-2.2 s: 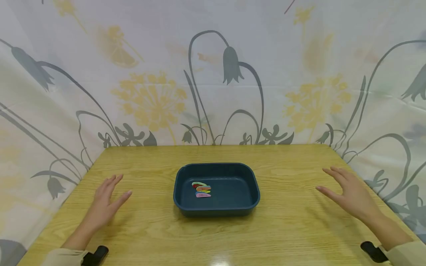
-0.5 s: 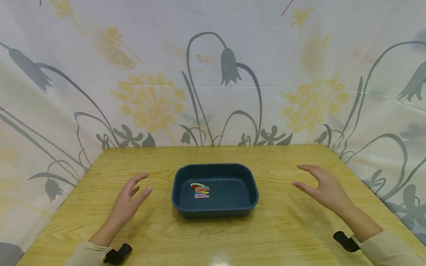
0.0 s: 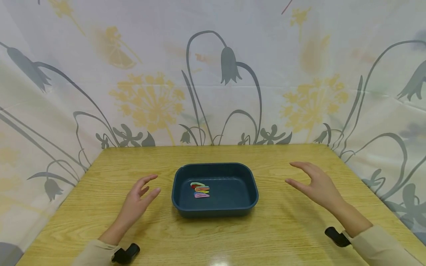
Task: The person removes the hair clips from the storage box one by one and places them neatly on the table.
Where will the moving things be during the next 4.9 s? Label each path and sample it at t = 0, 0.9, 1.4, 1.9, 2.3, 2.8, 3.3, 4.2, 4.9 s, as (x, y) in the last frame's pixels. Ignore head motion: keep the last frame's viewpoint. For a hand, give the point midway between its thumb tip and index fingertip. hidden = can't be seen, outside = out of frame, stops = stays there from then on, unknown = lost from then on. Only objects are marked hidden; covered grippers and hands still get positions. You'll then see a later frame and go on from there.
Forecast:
left hand: (161, 182) (175, 186) (179, 188) stops
right hand: (288, 172) (279, 171) (273, 169) (267, 167) (262, 164) (252, 160) (241, 158) (224, 160) (214, 164)

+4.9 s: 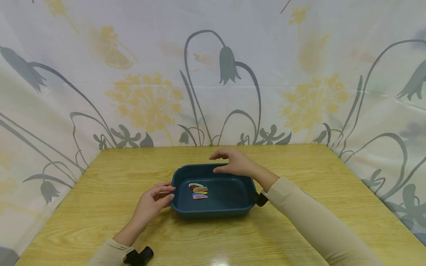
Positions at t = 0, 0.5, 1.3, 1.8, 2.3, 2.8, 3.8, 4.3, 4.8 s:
right hand: (213, 165) (205, 169) (199, 181) (200, 188) (201, 190) (201, 191) (201, 187) stops

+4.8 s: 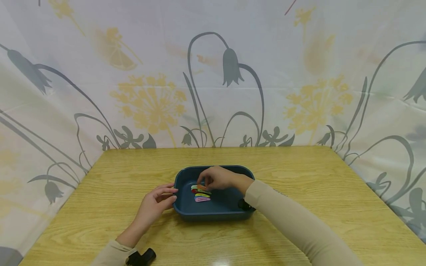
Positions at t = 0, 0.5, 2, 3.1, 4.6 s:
orange hair clip: (202, 188) (202, 185) (210, 170) (228, 153) (260, 157)
right hand: (204, 186) (204, 185) (212, 170) (230, 154) (262, 157)

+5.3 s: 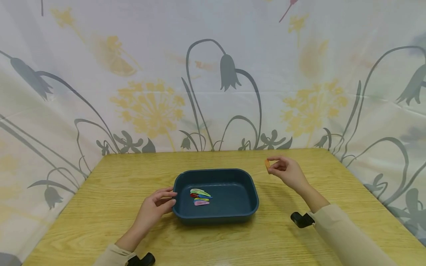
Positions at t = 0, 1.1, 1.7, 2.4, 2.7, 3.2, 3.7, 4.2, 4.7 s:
orange hair clip: (268, 165) (270, 177) (267, 183) (267, 186) stops
right hand: (269, 164) (271, 176) (268, 181) (267, 184) (267, 184) (269, 177) (267, 170) (259, 164) (245, 161)

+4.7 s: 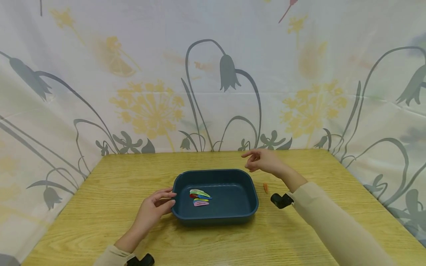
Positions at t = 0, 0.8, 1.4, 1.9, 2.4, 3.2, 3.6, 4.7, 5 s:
right hand: (245, 161) (225, 166) (218, 171) (213, 175) (209, 182) (206, 190) stops

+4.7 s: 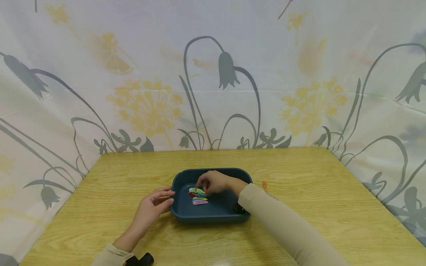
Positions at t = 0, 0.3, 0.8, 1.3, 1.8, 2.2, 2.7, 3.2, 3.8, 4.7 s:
light green hair clip: (200, 191) (201, 190) (200, 180) (204, 171) (212, 162) (220, 157) (227, 159) (240, 161) (250, 164) (265, 175)
right hand: (203, 191) (203, 189) (202, 180) (206, 171) (213, 162) (220, 158) (229, 159) (240, 160) (250, 163) (266, 172)

